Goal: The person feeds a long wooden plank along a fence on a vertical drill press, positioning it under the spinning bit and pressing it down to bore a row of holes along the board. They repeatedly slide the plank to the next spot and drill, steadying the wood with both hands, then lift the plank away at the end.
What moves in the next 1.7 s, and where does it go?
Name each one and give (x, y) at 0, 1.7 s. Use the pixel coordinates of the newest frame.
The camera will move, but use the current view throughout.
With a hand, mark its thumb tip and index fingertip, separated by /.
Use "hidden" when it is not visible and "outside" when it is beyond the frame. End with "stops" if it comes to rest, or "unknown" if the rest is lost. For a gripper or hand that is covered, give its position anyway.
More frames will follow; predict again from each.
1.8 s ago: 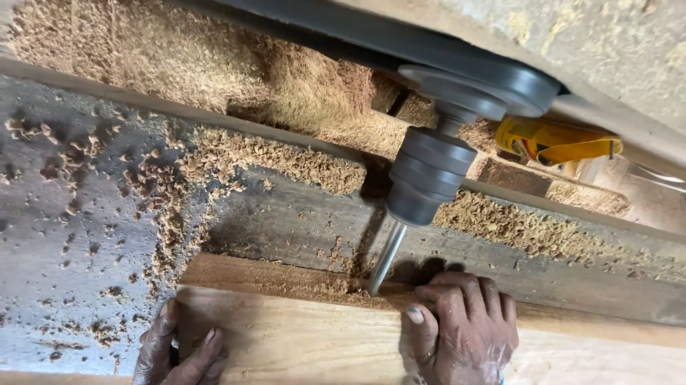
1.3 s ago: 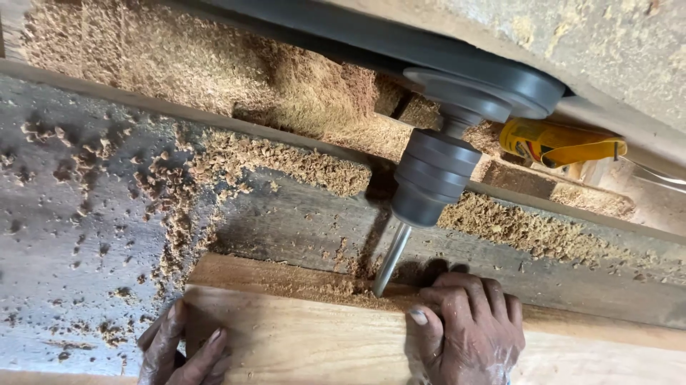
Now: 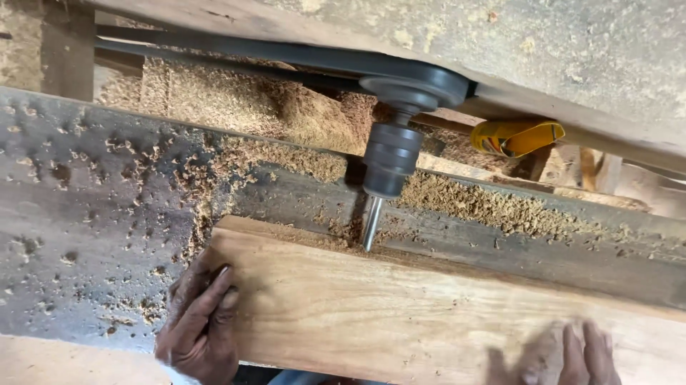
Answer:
long light wooden plank: (418, 319) (468, 290)
left hand: (236, 287)/(225, 270) (262, 250)/(249, 220)

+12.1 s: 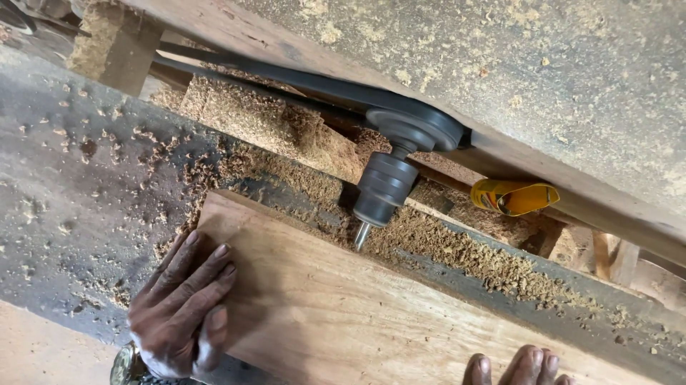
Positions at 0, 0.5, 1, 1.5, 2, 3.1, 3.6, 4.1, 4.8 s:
long light wooden plank: (397, 332) (397, 323) (404, 327) (423, 339) outside (446, 356) (414, 332) (397, 315) (459, 357)
left hand: (214, 297)/(228, 266) (218, 290)/(231, 263) (219, 290)/(233, 260) (208, 289)/(227, 259) (277, 283)/(281, 217) (249, 266)/(261, 227) (179, 291)/(205, 281) (173, 308)/(192, 285) (289, 241)/(293, 188)

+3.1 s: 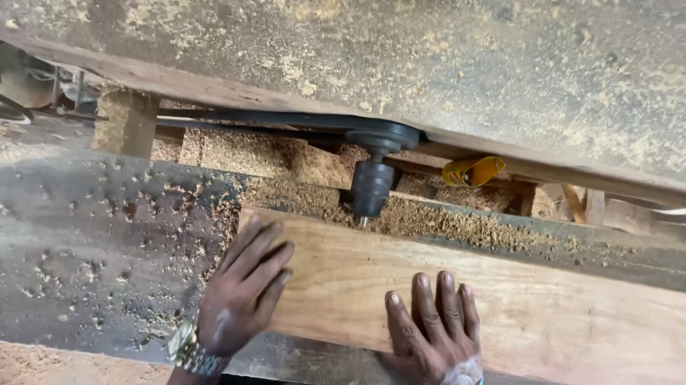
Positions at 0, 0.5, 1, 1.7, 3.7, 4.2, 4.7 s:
long light wooden plank: (439, 299) (417, 294) (403, 288) (449, 299) (387, 290) (385, 283) (390, 298)
left hand: (288, 272)/(289, 243) (234, 309)/(251, 298) (227, 329)/(238, 307) (312, 248)/(306, 210) (295, 296)/(290, 266) stops
right hand: (373, 332)/(394, 292) (391, 313)/(394, 293) (396, 312)/(391, 289) (372, 340)/(399, 286) unknown

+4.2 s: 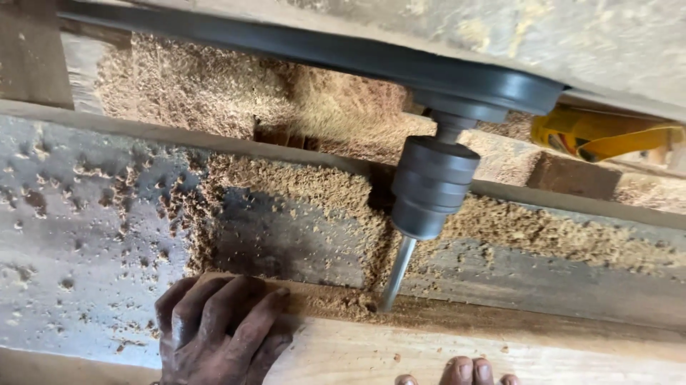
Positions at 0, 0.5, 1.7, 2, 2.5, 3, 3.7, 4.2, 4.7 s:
long light wooden plank: (439, 340) (443, 359) (455, 359) (460, 358) (467, 367) outside (466, 378) (452, 357) (449, 365)
left hand: (293, 329)/(282, 289) (295, 334)/(283, 292) (292, 327)/(289, 285) (293, 326)/(290, 282) (300, 326)/(289, 278) (303, 329)/(296, 286) (286, 332)/(280, 293) (220, 379)/(217, 323) (197, 361)/(209, 333)

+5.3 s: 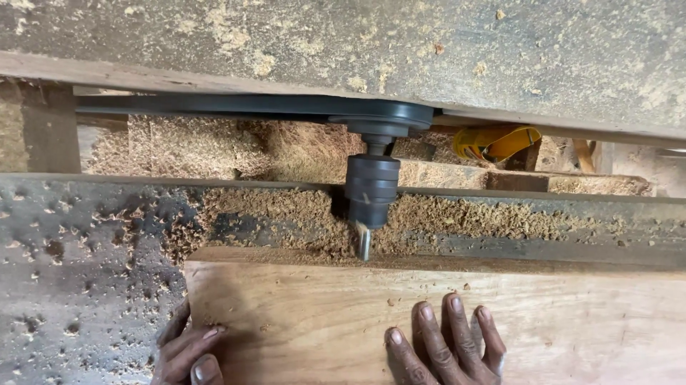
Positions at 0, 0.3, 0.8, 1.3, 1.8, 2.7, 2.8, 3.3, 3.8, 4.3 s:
long light wooden plank: (418, 323) (419, 322) (423, 318) (425, 317) (466, 341) (463, 345) (462, 347) (435, 317) (424, 310) (432, 306)
left hand: (206, 354)/(214, 330) (207, 351)/(214, 325) (212, 343)/(218, 321) (209, 344)/(217, 312) (274, 293)/(261, 246) (251, 320)/(243, 278) outside/(220, 338) (220, 324)/(230, 312) (209, 329)/(220, 313) (209, 325)/(221, 302)
right hand: (394, 340)/(394, 326) (395, 337)/(396, 324) (396, 335)/(398, 322) (399, 331)/(403, 318) outside/(413, 326) outside/(409, 337) outside/(408, 335) (380, 373)/(402, 323) (396, 331)/(397, 317) (400, 324)/(404, 314)

